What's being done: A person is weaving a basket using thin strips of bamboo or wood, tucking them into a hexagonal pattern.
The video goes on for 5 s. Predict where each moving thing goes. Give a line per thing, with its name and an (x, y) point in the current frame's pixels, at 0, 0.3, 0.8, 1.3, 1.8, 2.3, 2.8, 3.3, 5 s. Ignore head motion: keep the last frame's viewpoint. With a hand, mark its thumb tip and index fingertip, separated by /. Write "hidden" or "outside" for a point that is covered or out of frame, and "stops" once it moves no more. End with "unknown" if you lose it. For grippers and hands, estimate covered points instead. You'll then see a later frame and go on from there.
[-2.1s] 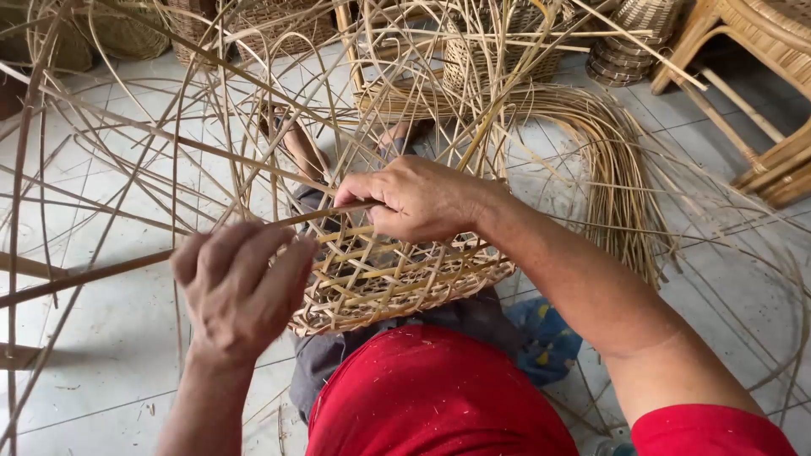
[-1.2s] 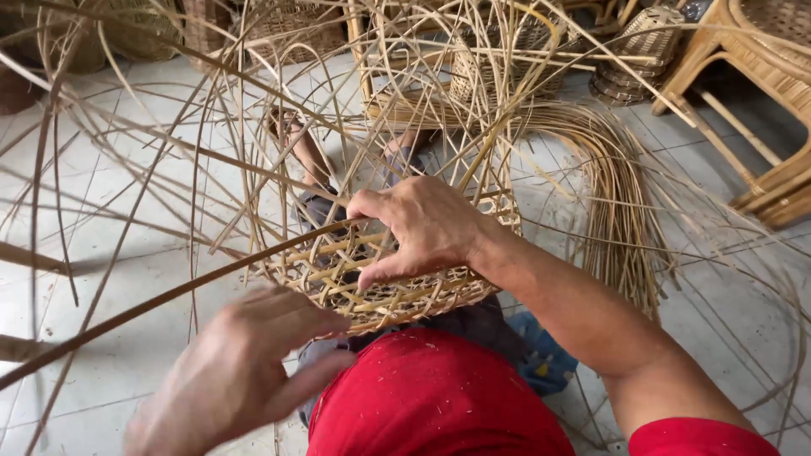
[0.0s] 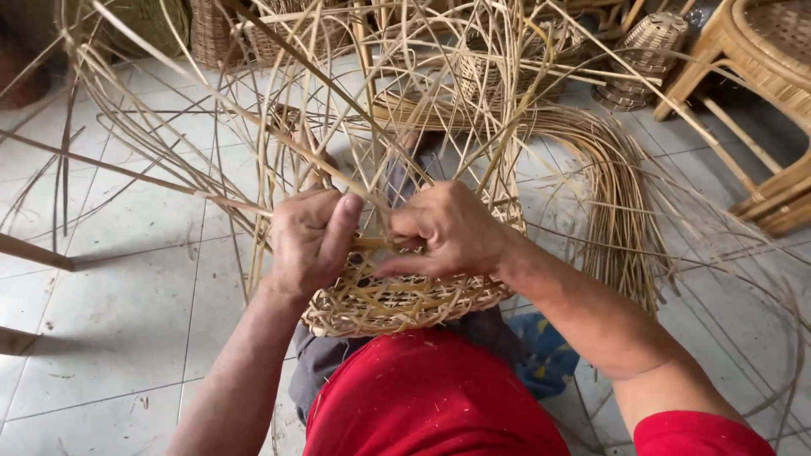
partly woven rattan basket: (405, 272) (408, 272) (404, 272) (406, 279) (410, 267) (407, 259) (413, 262) (405, 266) (407, 238)
long brown rattan strip: (165, 185) (167, 197) (169, 248) (173, 258) (185, 268) (181, 262) (190, 279) (194, 302) (226, 138)
left hand: (350, 195)/(336, 242) (352, 192)/(326, 230) (373, 277)/(370, 221) (368, 270)/(366, 236) (294, 247)/(293, 223) (378, 133)/(382, 121) (338, 161)/(321, 172) (361, 192)/(367, 181) unknown
right hand: (376, 277)/(415, 249) (377, 274)/(409, 240) (395, 324)/(365, 212) (390, 278)/(369, 224) (383, 261)/(366, 213) (383, 255)/(376, 207) (392, 253)/(377, 206) (382, 264)/(373, 217) (374, 165)/(363, 158)

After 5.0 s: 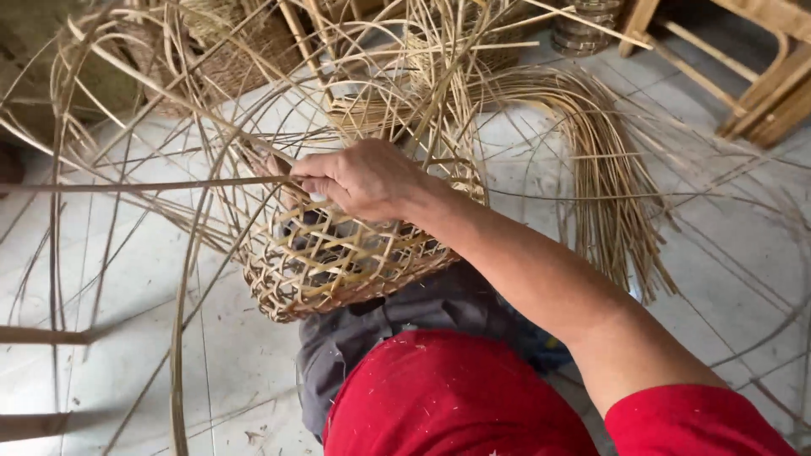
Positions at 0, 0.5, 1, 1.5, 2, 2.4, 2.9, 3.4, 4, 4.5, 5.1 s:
partly woven rattan basket: (361, 243) (367, 245) (364, 246) (363, 245) (353, 255) (363, 252) (360, 258) (369, 256) (363, 261) (363, 253) (369, 263)
long brown rattan strip: (150, 187) (145, 204) (123, 211) (130, 214) (90, 239) (109, 238) (109, 280) (108, 265) (121, 283) (140, 245) (138, 303)
right hand: (309, 180)/(298, 174) (308, 192)/(309, 198) (305, 193)/(293, 193) (295, 201)/(306, 208) (302, 205)/(271, 200) (311, 205)/(280, 198) (281, 221)/(298, 232) (291, 205)/(295, 222) (327, 184)/(322, 195) (367, 146)/(354, 156) (336, 177)/(325, 198)

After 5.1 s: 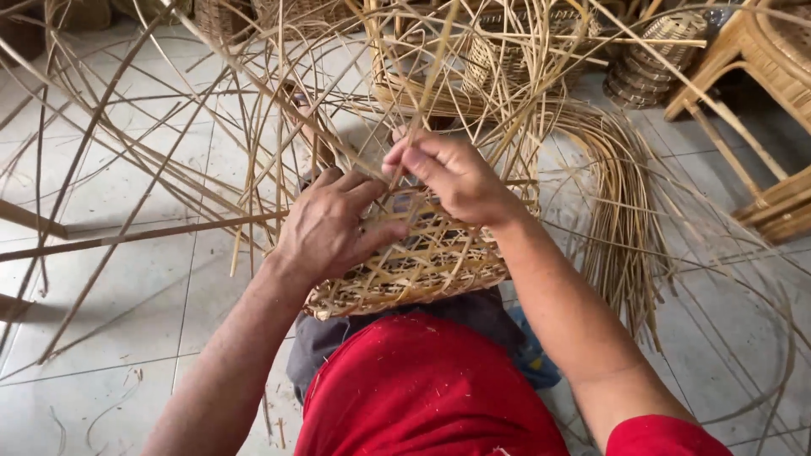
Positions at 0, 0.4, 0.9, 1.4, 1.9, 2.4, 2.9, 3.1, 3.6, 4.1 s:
long brown rattan strip: (171, 231) (187, 222) (178, 235) (187, 219) (181, 221) (182, 233) (158, 238) (148, 234) (105, 234) (157, 235)
left hand: (413, 232)/(384, 194) (409, 281)/(380, 197) (421, 252)/(391, 198) (434, 259)/(414, 188) (428, 237)/(398, 195) (421, 221)/(400, 211) (408, 200)/(391, 214) (407, 194)/(389, 211) (400, 192)/(380, 211) (405, 204)/(378, 219)
right hand: (406, 152)/(386, 170) (421, 153)/(406, 191) (415, 177)/(407, 183) (423, 230)/(420, 153) (419, 186)/(427, 193) (396, 151)/(409, 168) (376, 194)/(379, 188) (381, 189)/(387, 182) (404, 160)/(399, 156) (454, 128)/(410, 145)

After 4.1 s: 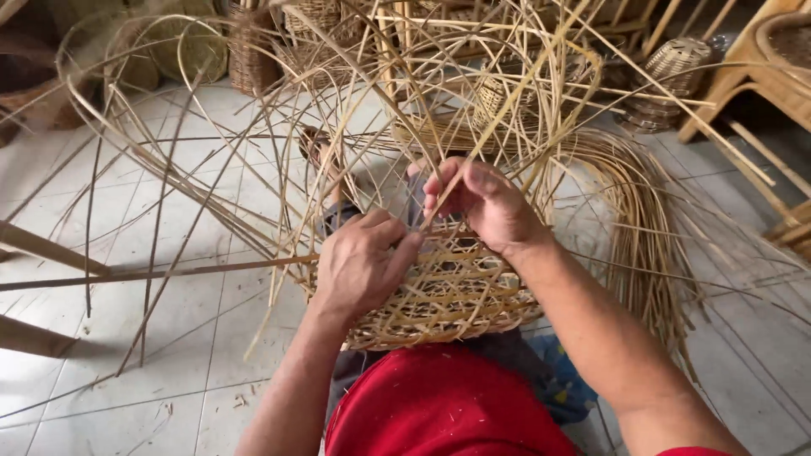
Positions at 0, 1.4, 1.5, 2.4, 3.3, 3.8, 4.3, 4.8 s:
partly woven rattan basket: (437, 282) (440, 259) (433, 253) (434, 245) (424, 270) (428, 278) stops
long brown rattan strip: (196, 270) (188, 236) (181, 242) (165, 244) (171, 249) (184, 268) (182, 259) (174, 263)
left hand: (424, 239)/(398, 253) (412, 194)/(395, 224) (388, 192)/(378, 218) (396, 180)/(383, 210) (413, 227)/(390, 236) (426, 258)/(383, 241) (426, 259)/(386, 245) (424, 265)/(388, 248)
right hand: (469, 169)/(428, 184) (614, 77)/(558, 126) (807, 15)/(667, 8) (422, 112)/(368, 91) (399, 271)/(398, 208) (400, 288)/(396, 218) (411, 284)/(398, 209) (409, 255)/(405, 203)

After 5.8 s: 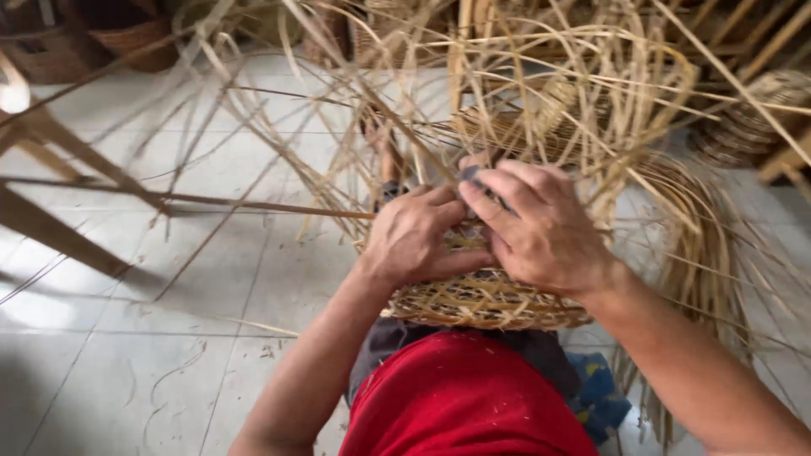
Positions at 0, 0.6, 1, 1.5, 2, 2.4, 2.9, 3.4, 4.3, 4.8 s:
partly woven rattan basket: (484, 269) (492, 281) (483, 286) (496, 281) (474, 268) (464, 272) (459, 277) (469, 268) (465, 275) (475, 272)
long brown rattan strip: (222, 201) (300, 207) (298, 221) (302, 232) (311, 203) (305, 204) (297, 207) (279, 210) (313, 240) (324, 230)
left hand: (495, 260)/(455, 229) (495, 273)/(453, 245) (495, 312)/(468, 231) (505, 335)/(475, 244) (507, 296)/(474, 228) (491, 282)/(463, 231) (491, 285)/(460, 243) (507, 288)/(486, 226) (500, 318)/(485, 246) (506, 304)/(478, 232)
right hand: (484, 219)/(454, 184) (491, 238)/(471, 193) (477, 279)/(479, 208) (636, 258)/(647, 252) (592, 255)/(598, 245) (482, 271)/(488, 209) (478, 264)/(489, 231) (483, 228)/(474, 195) (625, 219)/(625, 190) (638, 234)/(649, 199)

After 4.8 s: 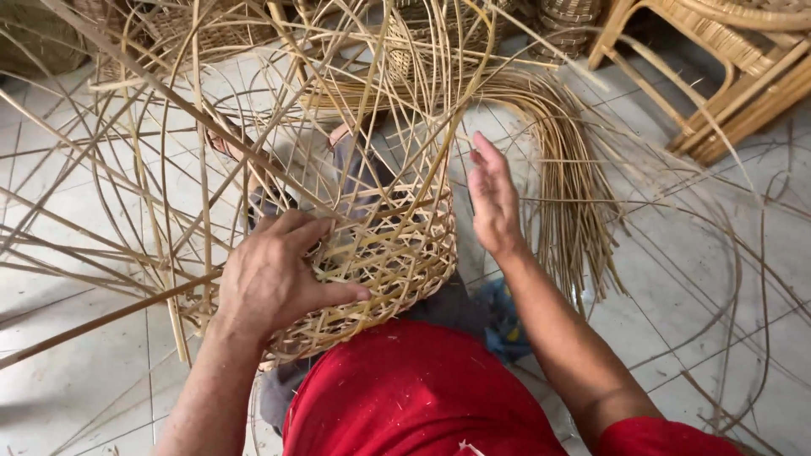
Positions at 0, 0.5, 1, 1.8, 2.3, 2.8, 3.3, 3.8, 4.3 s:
partly woven rattan basket: (336, 272) (338, 266) (332, 270) (317, 277) (315, 271) stops
long brown rattan strip: (127, 309) (133, 296) (121, 293) (81, 305) (49, 307) (54, 299) (29, 309) (40, 316) (55, 312)
left hand: (374, 293)/(329, 228) (374, 290)/(330, 223) (371, 285)/(329, 217) (361, 290)/(323, 206) (359, 279)/(323, 223) (358, 274)/(323, 216) (361, 278)/(322, 217) (362, 277)/(320, 224) (359, 277)/(311, 217)
right hand: (474, 173)/(476, 133) (452, 152)/(447, 138) (451, 146)/(462, 134) unknown

